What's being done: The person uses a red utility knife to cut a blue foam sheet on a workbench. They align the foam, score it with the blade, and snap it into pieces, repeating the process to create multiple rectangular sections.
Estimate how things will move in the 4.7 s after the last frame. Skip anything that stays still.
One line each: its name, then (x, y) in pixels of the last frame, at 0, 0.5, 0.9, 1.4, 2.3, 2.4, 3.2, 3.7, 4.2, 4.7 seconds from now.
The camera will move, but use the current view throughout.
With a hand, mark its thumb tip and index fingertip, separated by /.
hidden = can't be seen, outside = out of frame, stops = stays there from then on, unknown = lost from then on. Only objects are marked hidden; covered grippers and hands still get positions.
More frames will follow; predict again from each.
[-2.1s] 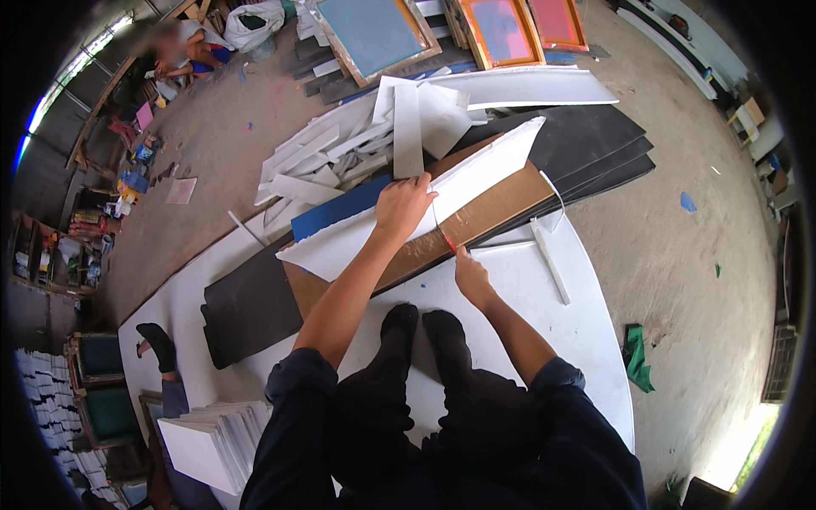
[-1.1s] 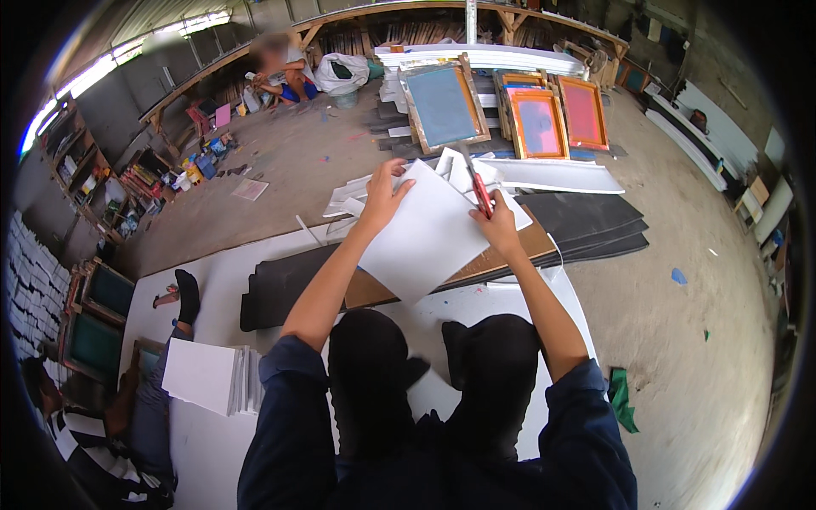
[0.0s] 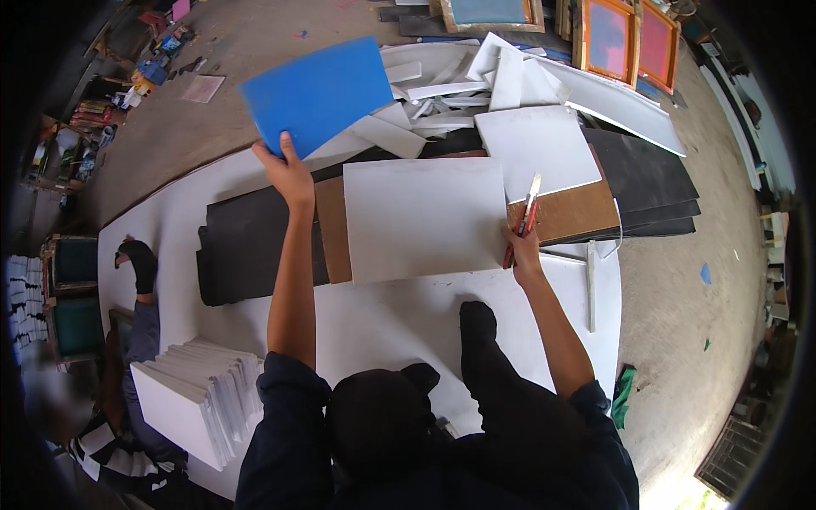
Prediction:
red utility knife: (524, 221) (562, 185) (551, 197) stops
blue rectangular sheet: (319, 96) (410, 199) (416, 214) (419, 224) stops
white rectangular foam board: (426, 218) (409, 173) stops
left hand: (287, 133)/(281, 138) (334, 218)/(328, 212) (350, 233)/(341, 222) (349, 249)/(344, 232) (350, 251)/(343, 232) (350, 252)/(342, 233) (349, 254)/(341, 235) (350, 252)/(341, 234) (351, 253)/(341, 235) (351, 245)/(341, 244)
right hand: (504, 228)/(514, 228) (553, 199)/(564, 193) (495, 217)/(504, 195) (497, 224)/(504, 200) (497, 227)/(501, 204) (496, 227)/(500, 204) (495, 227)/(496, 203) stops

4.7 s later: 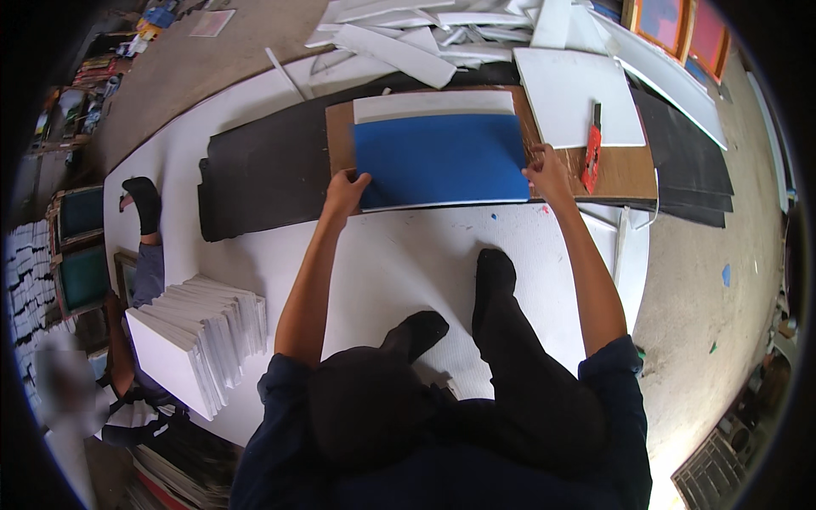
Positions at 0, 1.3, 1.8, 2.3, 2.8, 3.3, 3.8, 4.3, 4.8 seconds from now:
blue rectangular sheet: (440, 159) (445, 157) (434, 154) (438, 142) stops
white rectangular foam board: (433, 105) (535, 239) (489, 160) (485, 124) (485, 124) (485, 124) (489, 115) (492, 116) (495, 143)
left hand: (366, 176)/(355, 174) (370, 185)/(336, 116) (404, 153)/(392, 148) (408, 187)/(380, 152) (404, 224)/(397, 186) (401, 223)/(401, 193) (413, 159)/(390, 134) (416, 168)/(392, 140) (408, 228)/(401, 190)
right hand: (522, 171)/(532, 148) (554, 137)/(561, 80) (490, 153)/(496, 129) (475, 163)/(492, 127) (476, 164)/(492, 126) (474, 163)/(487, 122) (475, 167)/(490, 124) stops

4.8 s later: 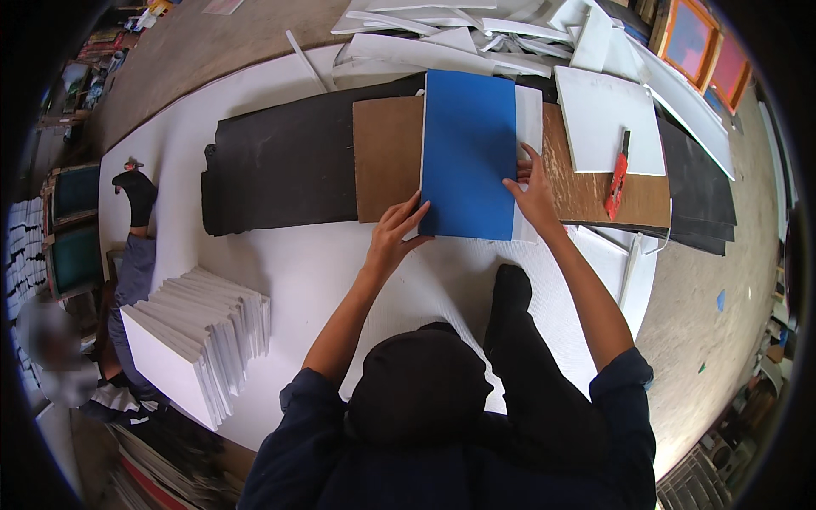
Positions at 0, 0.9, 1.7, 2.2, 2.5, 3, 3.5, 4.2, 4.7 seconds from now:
red utility knife: (618, 177) (618, 177) (618, 177) (618, 170) (662, 208) (692, 335) (675, 334) (678, 309) (589, 185)
left hand: (429, 238)/(429, 199) (499, 145)/(477, 104) (500, 155)/(503, 122) (495, 149)/(490, 115) (597, 129)/(588, 114) (720, 224)/(698, 198) (685, 242)/(665, 241) (620, 170)/(587, 127) (492, 195)/(491, 131)
right hand: (505, 180)/(523, 143) (503, 182)/(519, 141) (539, 180)/(552, 150) (612, 181)/(629, 173) (660, 232)/(663, 197) (667, 349)/(678, 304) (659, 342)/(658, 309) (666, 301)/(669, 288) (580, 179)/(586, 177)

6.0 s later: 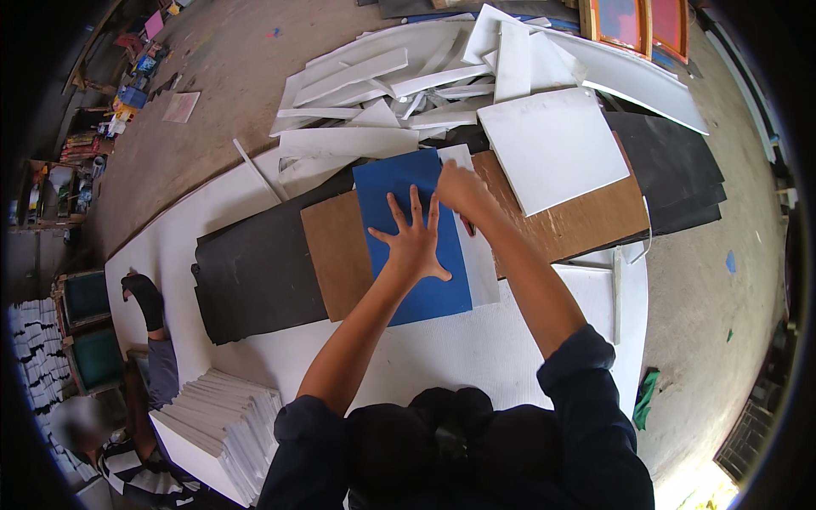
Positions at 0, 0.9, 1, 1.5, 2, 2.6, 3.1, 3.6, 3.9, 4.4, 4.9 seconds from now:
red utility knife: (464, 219) (479, 275) (480, 256) (487, 283) (484, 280) (494, 283) (440, 136) (439, 138) (463, 202) (491, 289) (514, 266)
left hand: (445, 280)/(434, 197) (446, 308)/(448, 258) (450, 294)/(450, 245) (451, 276)/(448, 228) (449, 276)/(446, 226) (455, 277)/(444, 218) (461, 287)/(443, 216) (462, 288)/(443, 215) (459, 281)/(441, 212) (457, 276)/(441, 209) (453, 273)/(435, 208)
right hand: (448, 190)/(458, 177) (467, 255)/(475, 246) (467, 241)/(476, 232) (476, 265)/(483, 252) (483, 296)/(490, 288) (495, 286)/(502, 275) (443, 147)/(447, 142) (437, 145)/(443, 141) (447, 180)/(453, 178) (482, 276)/(487, 267) (511, 275)/(519, 266)

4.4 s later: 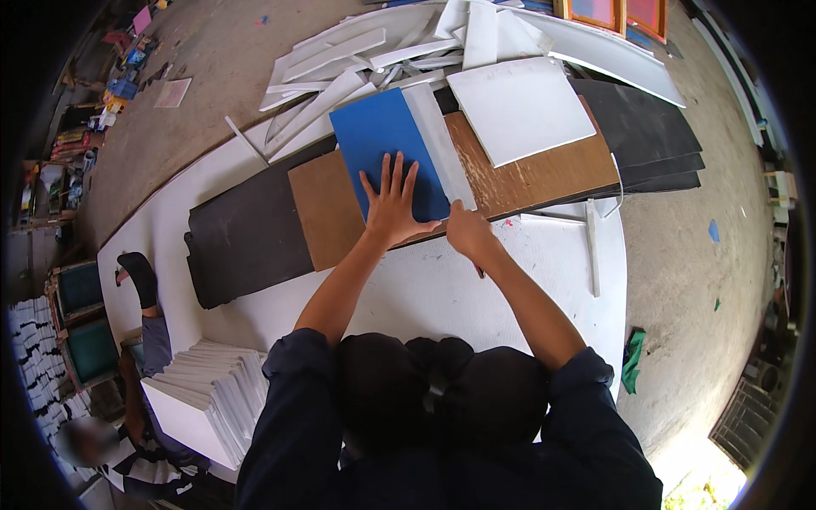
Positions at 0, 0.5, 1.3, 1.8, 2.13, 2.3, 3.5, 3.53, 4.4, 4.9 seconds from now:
red utility knife: (465, 238) (485, 216) (502, 178) hidden hidden hidden (592, 172) (597, 172) (504, 182) (501, 188)
blue rectangular sheet: (388, 158) (388, 158) (388, 158) (314, 190) (310, 214) stops
white rectangular foam board: (440, 145) (440, 145) (428, 138) (428, 184) (463, 183) (441, 163) (468, 263) (474, 263) (429, 289) (442, 283)
left hand: (432, 226)/(414, 164) (429, 224)/(409, 164) (446, 213)/(441, 176) (365, 178)/(336, 154) (358, 60)/(317, 28) (343, 87)/(295, 56) (465, 129)/(451, 100) (465, 130)/(452, 102) (454, 128)/(453, 108) (457, 127)/(453, 105)
right hand: (456, 224)/(460, 217) (482, 222)/(490, 214) (454, 176)/(474, 159) (505, 166)/(531, 137) (533, 177)/(555, 149) (504, 174)/(521, 150) (578, 197)/(576, 182) (580, 197)/(578, 178) (506, 220)/(519, 222) (502, 222)/(517, 223)

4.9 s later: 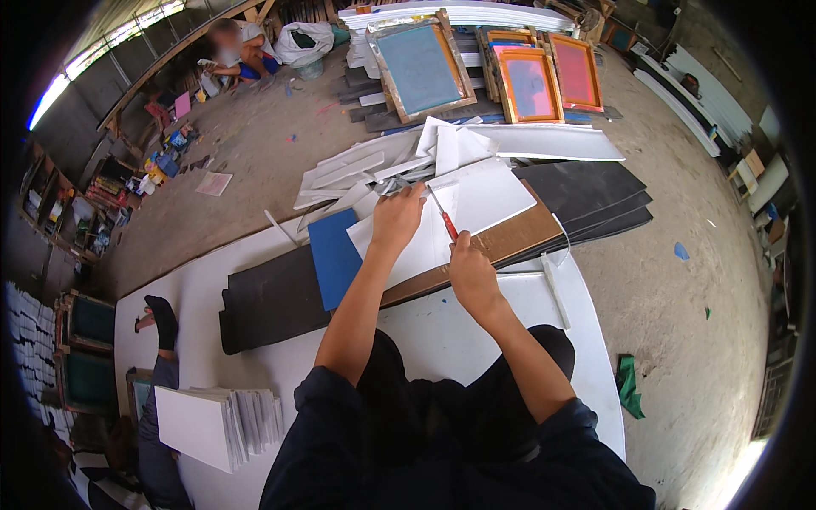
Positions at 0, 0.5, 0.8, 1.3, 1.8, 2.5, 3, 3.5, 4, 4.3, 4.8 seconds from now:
red utility knife: (447, 224) (443, 218) (444, 213) (451, 229) (446, 229) (451, 243) (445, 241) (445, 251) (446, 268) (446, 261) (443, 263)
left hand: (423, 201)/(420, 189) (427, 210)/(424, 199) (428, 207)/(423, 196) (432, 210)/(425, 201) (442, 214)/(430, 203) (441, 210)/(432, 204) (447, 219)/(434, 207) stops
right hand: (453, 246)/(464, 248) (449, 244)/(459, 242) (448, 234)/(460, 236) (456, 250)/(467, 250) (449, 246)/(460, 245) (451, 259)/(463, 258) (444, 257)/(450, 250) (451, 262)/(456, 264) (447, 273)/(455, 278) stops

